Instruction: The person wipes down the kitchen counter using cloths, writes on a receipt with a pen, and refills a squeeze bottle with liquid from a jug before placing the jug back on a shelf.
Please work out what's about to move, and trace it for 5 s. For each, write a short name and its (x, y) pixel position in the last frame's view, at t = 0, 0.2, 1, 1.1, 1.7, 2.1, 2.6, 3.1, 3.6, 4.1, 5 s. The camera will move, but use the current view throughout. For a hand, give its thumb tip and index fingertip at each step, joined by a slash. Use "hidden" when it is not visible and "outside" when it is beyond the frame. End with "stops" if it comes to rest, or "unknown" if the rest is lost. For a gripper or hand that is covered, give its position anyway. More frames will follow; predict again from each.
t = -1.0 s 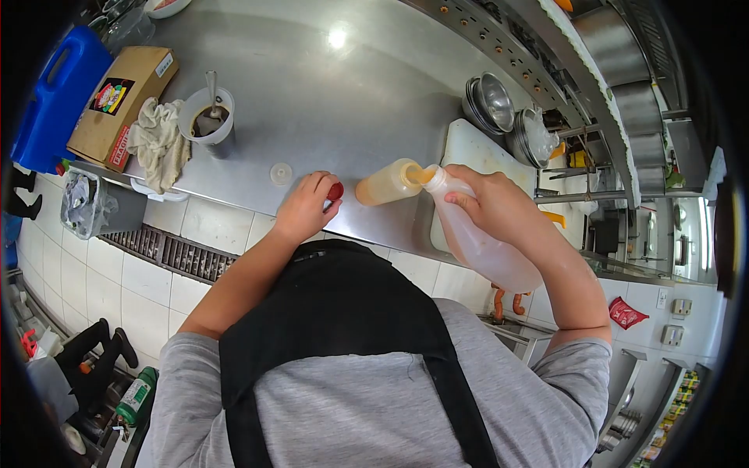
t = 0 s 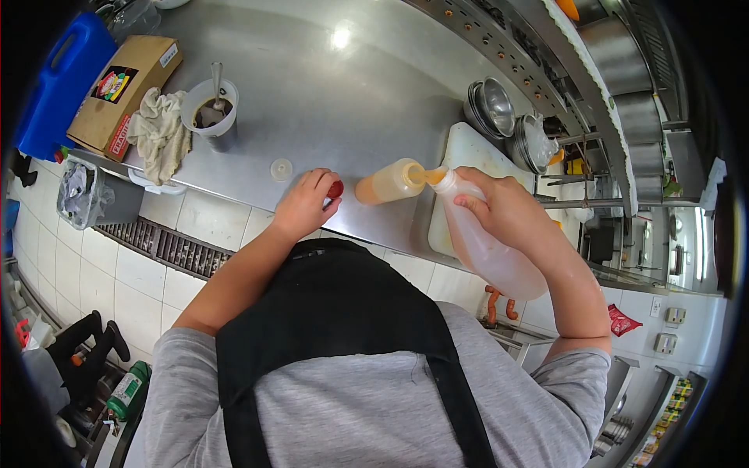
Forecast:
translucent plastic jug: (489, 241) (491, 241) (496, 244) (498, 245) (500, 245) (499, 245) (482, 242) (481, 241) (487, 241) (511, 247) (535, 259)
red jug cap: hidden (335, 189) (335, 189) (334, 189) (334, 189) (335, 189) (335, 190) (335, 189) (370, 156) (531, 192) (569, 222)
right hand: (462, 198)/(459, 177) (462, 198)/(461, 175) (468, 203)/(469, 175) (469, 199)/(466, 178) (473, 201)/(471, 179) (472, 202)/(472, 179) (455, 202)/(452, 178) (450, 198)/(450, 179) (484, 200)/(485, 168) (520, 222)/(531, 195) (552, 237)/(558, 228)

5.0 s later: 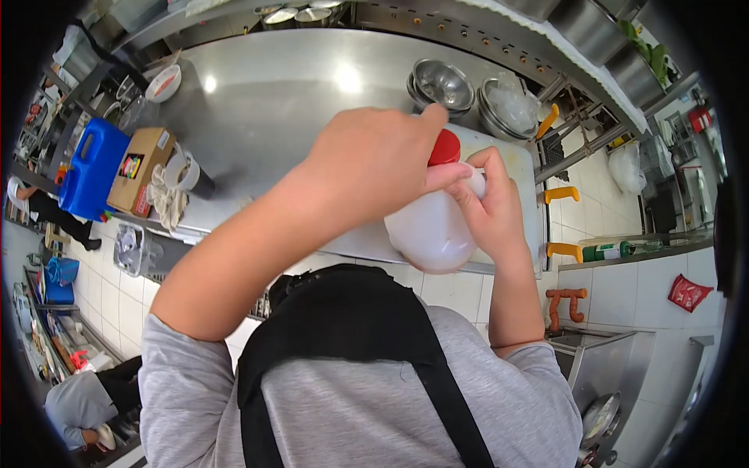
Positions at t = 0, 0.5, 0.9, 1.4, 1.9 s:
translucent plastic jug: (433, 220) (415, 293) (372, 359) (377, 327) (401, 274)
red jug cap: (442, 149) (446, 267) (391, 320) (392, 290) hidden
left hand: (446, 165)/(423, 130) (374, 330)/(383, 249) (279, 393)/(272, 373) (329, 438)/(313, 425) (363, 450)/(339, 435)
right hand: (443, 182)/(465, 169) (427, 297)/(435, 283) (390, 346)/(396, 337) (388, 300)/(388, 307) (418, 250)/(420, 255)

